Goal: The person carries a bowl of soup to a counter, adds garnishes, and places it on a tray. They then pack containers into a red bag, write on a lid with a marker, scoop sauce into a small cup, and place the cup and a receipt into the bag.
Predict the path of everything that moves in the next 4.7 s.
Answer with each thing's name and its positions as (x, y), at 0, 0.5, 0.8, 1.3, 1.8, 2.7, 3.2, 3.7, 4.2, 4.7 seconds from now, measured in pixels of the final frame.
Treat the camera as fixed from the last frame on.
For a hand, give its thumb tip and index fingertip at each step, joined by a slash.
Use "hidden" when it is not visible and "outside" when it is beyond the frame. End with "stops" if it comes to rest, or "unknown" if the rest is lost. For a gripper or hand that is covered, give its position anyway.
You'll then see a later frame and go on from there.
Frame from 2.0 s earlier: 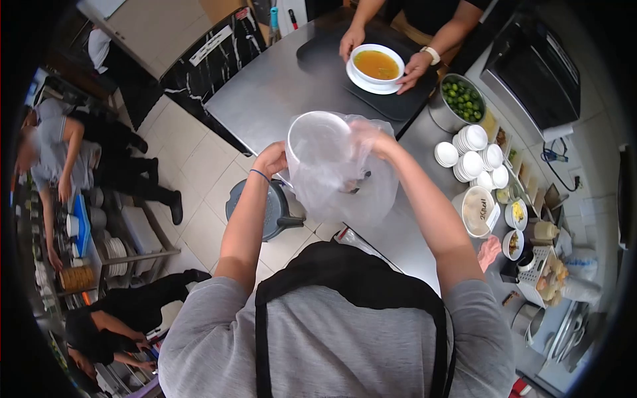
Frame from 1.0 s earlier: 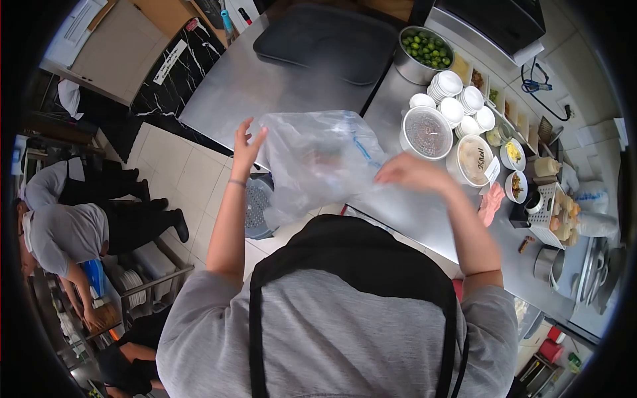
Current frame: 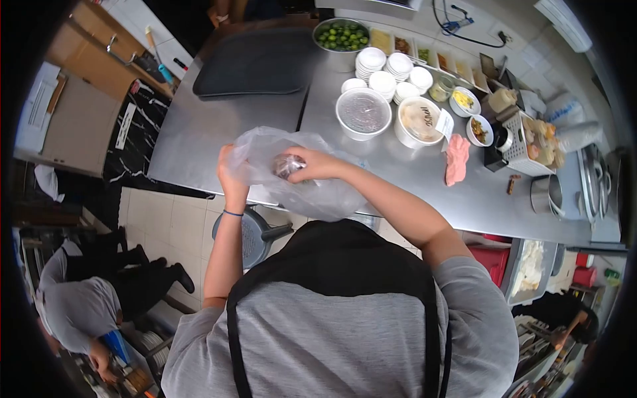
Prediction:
translucent plastic bag: (294, 174) (326, 191) (366, 199) (279, 283) (344, 313) hidden hidden hidden hidden (262, 359)
small clear condiment packet: (289, 165) (463, 105) (455, 127) stops
pack of clear plastic bags: hidden hidden hidden (353, 217) (353, 217) (350, 214) (345, 206) (341, 202) (344, 209) (347, 216)
red tote bag: hidden hidden hidden hidden hidden (301, 242) (301, 242) (301, 242) (312, 239) (342, 309)
left hand: (243, 152)/(242, 145) (290, 161)/(288, 154) (364, 176)/(361, 165) (260, 326)/(265, 325) (346, 312)/(341, 313) (359, 317)/(359, 319) (363, 313)/(364, 314) (363, 313)/(365, 315) (362, 311)/(364, 312) (370, 302)/(361, 289)
right hand: (291, 178)/(284, 155) (457, 105)/(466, 91) (447, 144)/(446, 123) (458, 169)/(454, 163) (371, 316)/(347, 293) (354, 202)/(357, 197) (348, 212)/(350, 209) (345, 208)/(348, 203) (360, 212)/(360, 212) (368, 297)/(365, 297)

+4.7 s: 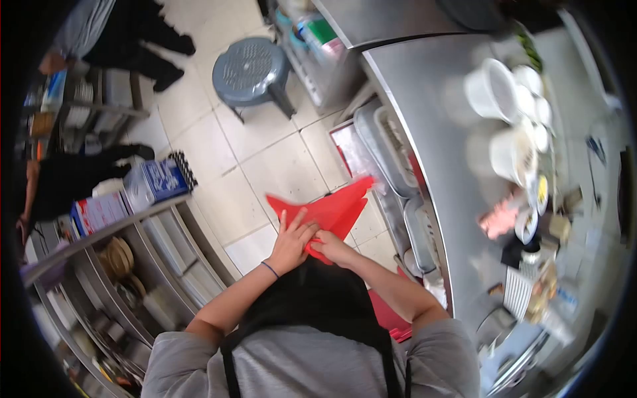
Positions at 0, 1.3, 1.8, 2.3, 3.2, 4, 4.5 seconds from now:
red tote bag: (323, 214) (606, 219) (596, 283) (598, 312) hidden hidden (604, 255)
right hand: (311, 238)/(308, 235) (538, 339)/(553, 298) (513, 300)/(525, 271) (483, 275)/(484, 253) (515, 248)/(525, 240) (575, 283)/(585, 280) (529, 218)/(520, 213)

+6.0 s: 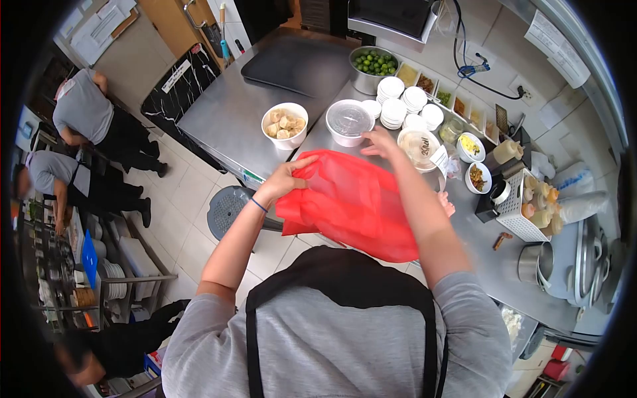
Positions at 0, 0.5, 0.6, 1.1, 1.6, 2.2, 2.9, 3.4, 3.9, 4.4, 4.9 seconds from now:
white tub with plain clear lid: (349, 121) (350, 140) (351, 177) (382, 178) (381, 175) (381, 175) (381, 175) (381, 175) (425, 180) (408, 178) (396, 175)
white lidded tub with handwritten label: (419, 148) (419, 148) (419, 148) (419, 148) (419, 148) (447, 107) (313, 161) (359, 176) (361, 173) stops
paper receipt: (439, 157) (439, 157) (439, 157) (439, 157) (439, 157) (476, 141) (329, 203) (379, 204) (352, 164) stops
red tote bag: (348, 204) (354, 213) (352, 210) (341, 171) (355, 196) (346, 176) (340, 161) (380, 179) (383, 180) (379, 174) (387, 175)
left hand: (308, 183)/(319, 156) (305, 173)/(315, 154) (308, 166)/(321, 147) (265, 169)/(278, 127) (285, 221)/(297, 187) (280, 169)/(288, 137) (289, 148)/(308, 111) (319, 175)/(341, 144) (324, 170)/(346, 140) (318, 146)/(328, 110) (272, 120)/(271, 121)
right hand: (367, 132)/(370, 130) (380, 149)/(369, 140) (378, 177)/(366, 167) (399, 175)/(393, 166) (434, 121)/(432, 119) (473, 98)/(467, 90) (331, 168)/(330, 163) (376, 167)/(381, 147) (421, 145)/(425, 133) (399, 161)/(401, 150) (515, 192)/(514, 163)

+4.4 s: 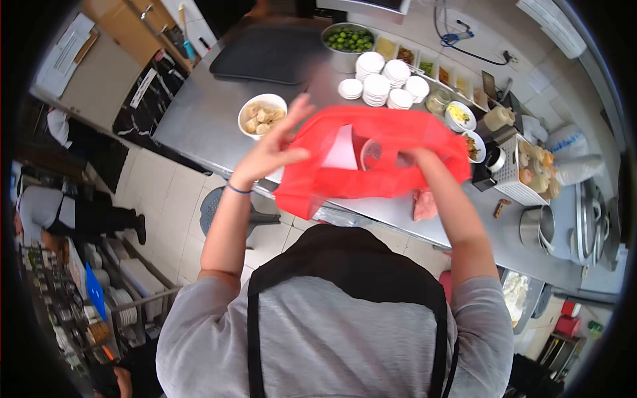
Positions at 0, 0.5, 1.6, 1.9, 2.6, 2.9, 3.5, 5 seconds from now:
white tub of dumplings: (263, 116) (264, 113) (490, 217) (490, 214) (485, 218) (485, 219) (498, 221) (489, 218)
clear round plastic lid: hidden hidden hidden (502, 232) (489, 218) (488, 218) (498, 221) (489, 218)
left hand: (303, 143)/(308, 101) (248, 116)/(247, 116) (475, 202)/(478, 200) (481, 200)/(476, 192) (484, 189)/(475, 191) (484, 188)/(476, 191) (499, 175)/(490, 183) (475, 200)/(471, 196)
right hand: (389, 141)/(390, 129) (523, 174)/(519, 142) unknown

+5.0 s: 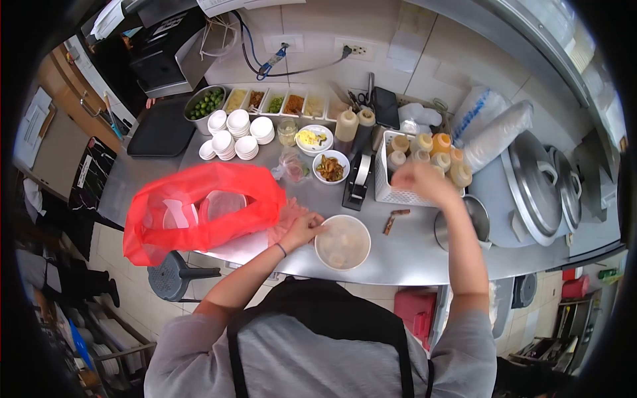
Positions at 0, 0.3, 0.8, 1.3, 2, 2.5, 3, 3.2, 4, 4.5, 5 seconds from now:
white tub of dumplings: (342, 242) (330, 238) (330, 238) (330, 238) (328, 242) (329, 241) (329, 241) (329, 241) (330, 242) (330, 242) (328, 254)
clear round plastic lid: (342, 242) (330, 238) (330, 238) (330, 238) (328, 242) (329, 241) (329, 241) (329, 241) (330, 242) (330, 242) (328, 254)
white marker pen: (371, 83) (371, 80) (370, 78) (354, 157) (358, 250) (346, 252) (350, 256) (353, 257) (363, 258) (371, 257) (379, 244)
black marker cap: hidden hidden hidden (318, 170) (309, 217) (313, 221) (313, 220) (313, 220) (313, 220) (313, 219) (325, 235)
left hand: (326, 225)/(324, 222) (307, 236)/(303, 232) (306, 234)/(306, 228) (315, 173)/(316, 159) (309, 218)/(306, 214) (313, 224)/(310, 217) (313, 223)/(307, 217) (314, 223)/(307, 217) (315, 223)/(307, 218) (315, 224)/(306, 219) (326, 239)/(323, 230)
right hand: (396, 186)/(397, 185) (367, 96)/(370, 92) (363, 89)/(364, 91) (376, 141)/(371, 142) (356, 233)/(348, 236) (328, 242)/(333, 245) (336, 245)/(341, 250) (338, 247)/(344, 251) (348, 249)/(352, 253) (354, 248)/(359, 254) (367, 228)/(368, 237)

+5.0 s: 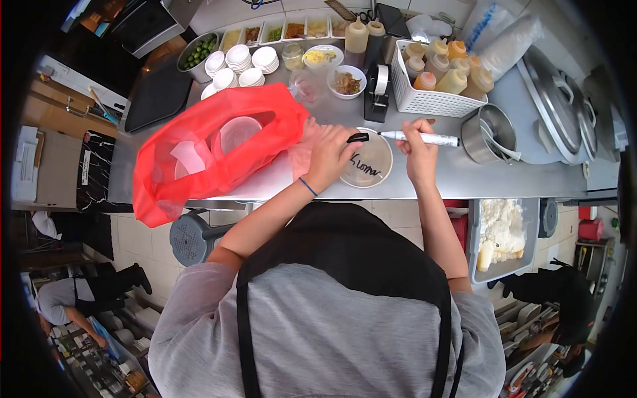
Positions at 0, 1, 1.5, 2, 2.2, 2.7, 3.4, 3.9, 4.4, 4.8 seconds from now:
white lidded tub with handwritten label: (189, 163) (189, 163) (189, 163) (189, 163) (189, 163) (189, 163) (189, 154) (190, 148) (180, 173) (180, 173)
paper receipt: (187, 156) (187, 156) (187, 156) (187, 156) (187, 156) (187, 156) (196, 152) (203, 147) (194, 195) (195, 200)
red tote bag: (217, 149) (217, 149) (217, 149) (217, 149) (217, 149) (217, 149) (203, 148) (210, 145) (198, 155) (234, 150)
white tub of dumplings: (364, 159) (363, 158) (362, 157) (362, 157) (362, 157) (359, 158) (211, 120) (221, 125) (215, 142) (215, 142)
clear round plastic lid: (364, 159) (363, 158) (362, 157) (362, 157) (362, 157) (359, 158) (212, 116) (220, 125) (213, 139) (213, 139)
white marker pen: (421, 137) (417, 167) (414, 148) outside (374, 3) hidden hidden hidden hidden hidden
black marker cap: (358, 137) (340, 139) (372, 150) hidden hidden hidden hidden hidden hidden hidden
left hand: (360, 141)/(355, 133) (341, 142)/(336, 134) (373, 156)/(371, 144) (328, 142)/(320, 127) (308, 158)/(306, 151) (215, 148)/(209, 143) (183, 150)/(185, 144) (198, 140)/(192, 135) (187, 208)/(190, 201) (194, 179)/(193, 178)
right hand: (405, 121)/(407, 133) (400, 154)/(404, 164) (387, 133)/(396, 148) outside (371, 2)/(382, 10) (383, 148)/(374, 144) (247, 106)/(243, 102) (250, 103)/(249, 102) (245, 98)/(250, 102) (296, 87)/(296, 80)

